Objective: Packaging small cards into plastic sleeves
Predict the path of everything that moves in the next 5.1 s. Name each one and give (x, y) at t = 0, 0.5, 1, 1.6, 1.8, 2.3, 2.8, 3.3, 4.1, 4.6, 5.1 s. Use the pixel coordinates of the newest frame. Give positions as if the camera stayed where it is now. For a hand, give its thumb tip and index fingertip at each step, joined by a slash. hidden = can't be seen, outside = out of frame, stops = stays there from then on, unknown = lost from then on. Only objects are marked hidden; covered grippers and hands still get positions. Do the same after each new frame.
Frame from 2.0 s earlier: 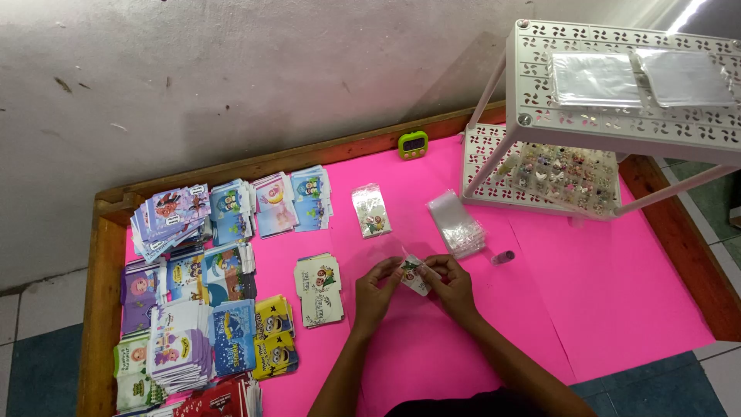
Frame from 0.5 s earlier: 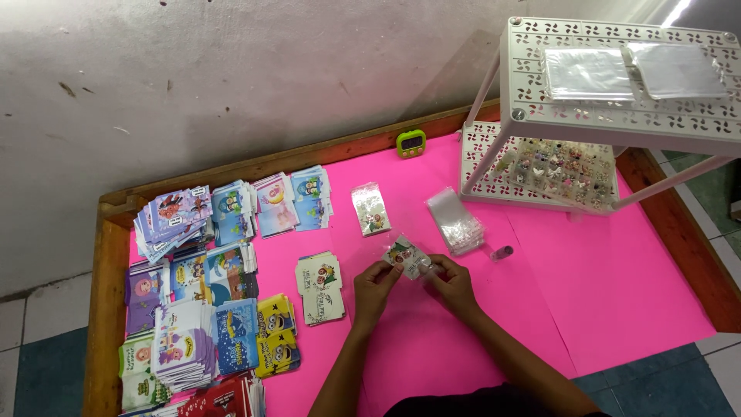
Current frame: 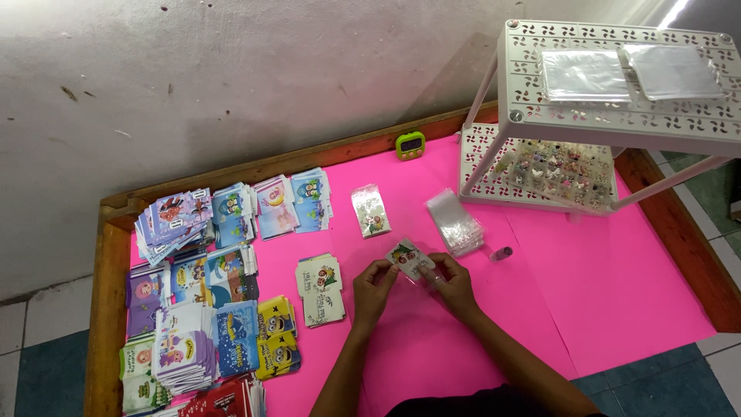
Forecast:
cream cartoon card in clear sleeve: (410, 261) (410, 257) (411, 257) (387, 249) (399, 251) (412, 262) (414, 261) (412, 274) (411, 272) (402, 254) (373, 217)
left hand: (394, 267)/(396, 265) (400, 266)/(399, 266) (402, 267)/(401, 266) (380, 258)/(377, 256) (403, 266)/(395, 260) (399, 265)/(400, 264) (402, 267)/(402, 264) (395, 270)/(398, 268) (395, 266)/(397, 263) (392, 263)/(392, 260) (381, 261)/(381, 259)
right hand: (421, 271)/(423, 265) (420, 271)/(426, 271) (420, 268)/(424, 267) (439, 256)/(428, 254) (423, 266)/(419, 258) (424, 267)/(425, 272) (426, 262)/(426, 258) (424, 263)/(426, 252) (427, 262)/(428, 255) (420, 263)/(418, 259) (386, 223)/(393, 219)

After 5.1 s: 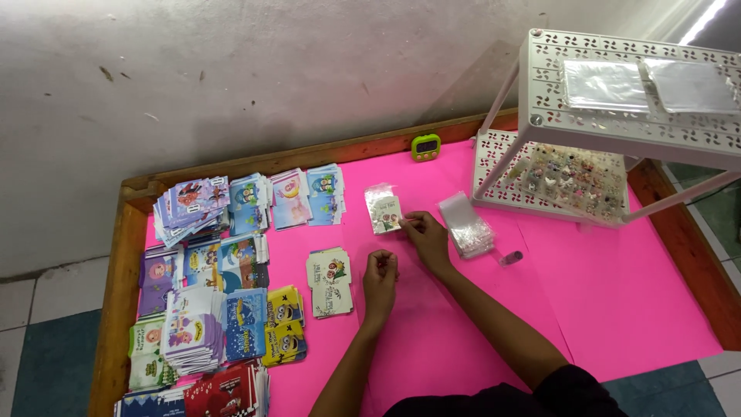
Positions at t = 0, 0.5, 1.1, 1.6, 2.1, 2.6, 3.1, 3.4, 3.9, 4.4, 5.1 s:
left hand: (392, 257)/(392, 256) (395, 256)/(394, 255) (395, 258)/(396, 255) (381, 259)/(374, 253) (357, 267)/(308, 257) (350, 271)/(300, 256) (347, 269)/(299, 262) (354, 269)/(310, 263) (347, 269)/(335, 268) (345, 275)/(343, 278) (354, 273)/(343, 282)
right hand: (399, 221)/(406, 218) (394, 219)/(400, 218) (397, 221)/(402, 221) (417, 271)/(421, 267) stops

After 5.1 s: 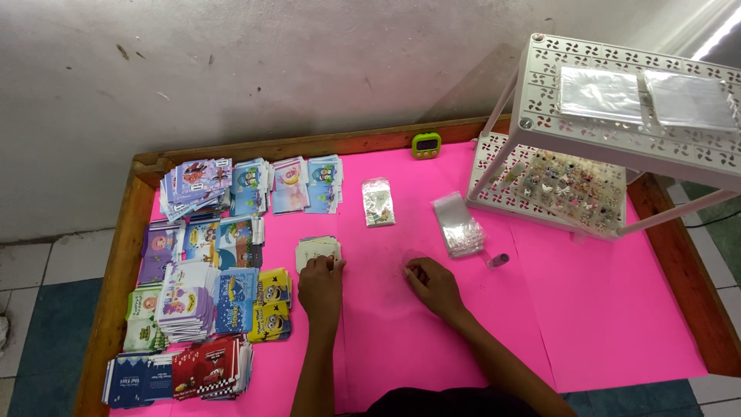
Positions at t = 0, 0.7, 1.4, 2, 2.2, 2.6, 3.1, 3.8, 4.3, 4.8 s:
unfolded cream envelope card with white back: (318, 263) (396, 272) (403, 258) (400, 255) stops
small glue stick: (498, 261) (498, 261) (453, 285) (423, 288) (418, 295) (431, 264) (424, 255) (429, 281) (435, 274) (431, 266)
left hand: (343, 261)/(332, 269) (404, 256)/(394, 241) (407, 273)/(412, 258) (400, 269)/(408, 260) stops
right hand: (407, 270)/(409, 265) (479, 267)/(521, 263) (441, 281)/(445, 269) (414, 284)/(417, 277) (408, 290)/(410, 282) (421, 261)/(425, 255) (414, 253)/(419, 246) (422, 279)/(424, 273) (425, 272)/(430, 266) (420, 265)/(425, 258)

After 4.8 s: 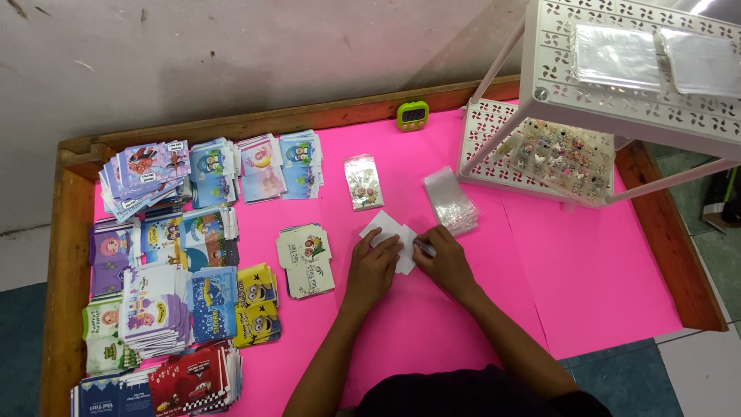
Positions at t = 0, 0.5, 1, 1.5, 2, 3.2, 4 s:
small glue stick: (425, 248) (417, 237) (422, 243) (418, 273) (414, 279) (412, 231) (428, 257)
left hand: (395, 255)/(401, 246) (395, 255)/(401, 247) (396, 255)/(402, 246) (396, 254)/(401, 245) (396, 254)/(402, 245) (395, 254)/(401, 245) (394, 253)/(384, 228)
right hand: (415, 248)/(419, 241) (407, 238)/(412, 231) (411, 243)/(417, 234) (408, 275)/(410, 265) (404, 278)/(406, 272) (401, 231)/(407, 224) (420, 258)/(423, 250)

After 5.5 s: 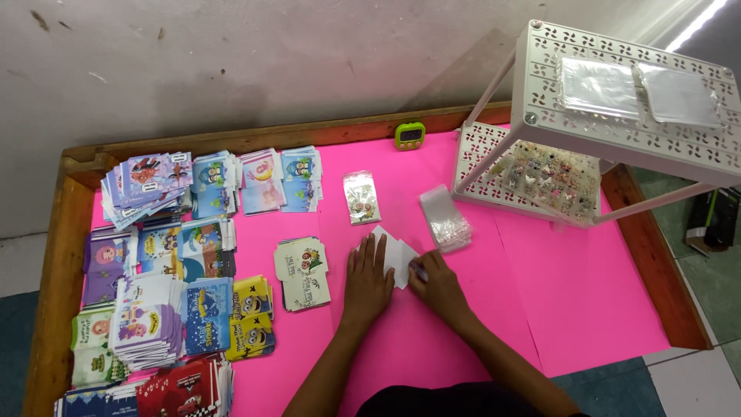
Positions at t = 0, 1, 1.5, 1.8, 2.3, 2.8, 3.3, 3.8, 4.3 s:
small glue stick: (419, 271) (415, 259) (410, 250) (409, 248) (412, 291) (422, 274) (407, 244) (404, 243) (419, 281)
left hand: (391, 268)/(384, 238) (391, 268)/(386, 249) (391, 268)/(386, 249) (391, 268)/(386, 249) (391, 268)/(385, 248) (391, 268)/(386, 249) (390, 268)/(388, 250) (392, 269)/(389, 251) (392, 269)/(395, 255)
right hand: (411, 271)/(415, 264) (406, 259)/(411, 253) (398, 250)/(405, 243) (399, 248)/(403, 241) (401, 291)/(405, 283) (408, 275)/(414, 266) (398, 245)/(403, 239) (392, 242)/(398, 235) (408, 280)/(412, 273)

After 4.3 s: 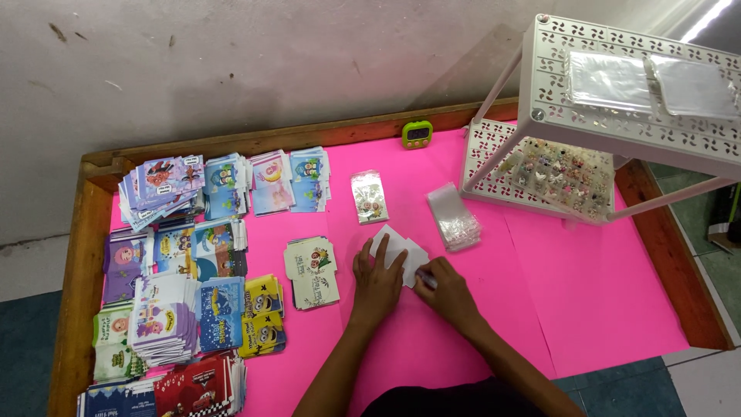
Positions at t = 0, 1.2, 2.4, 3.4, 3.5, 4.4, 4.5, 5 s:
small glue stick: (427, 279) (421, 248) (431, 267) (441, 229) (439, 226) (430, 214) stops
left hand: (400, 268)/(404, 253) (399, 267)/(403, 253) (400, 267)/(399, 252) (416, 299)/(404, 263) (416, 303)/(405, 262) (409, 279)/(405, 264) (409, 279)/(404, 264) (403, 284)/(407, 277)
right hand: (416, 278)/(420, 271) (408, 248)/(415, 241) (419, 268)/(424, 261) (433, 235)/(442, 222) (428, 231)/(437, 220) (423, 273)/(427, 266) stops

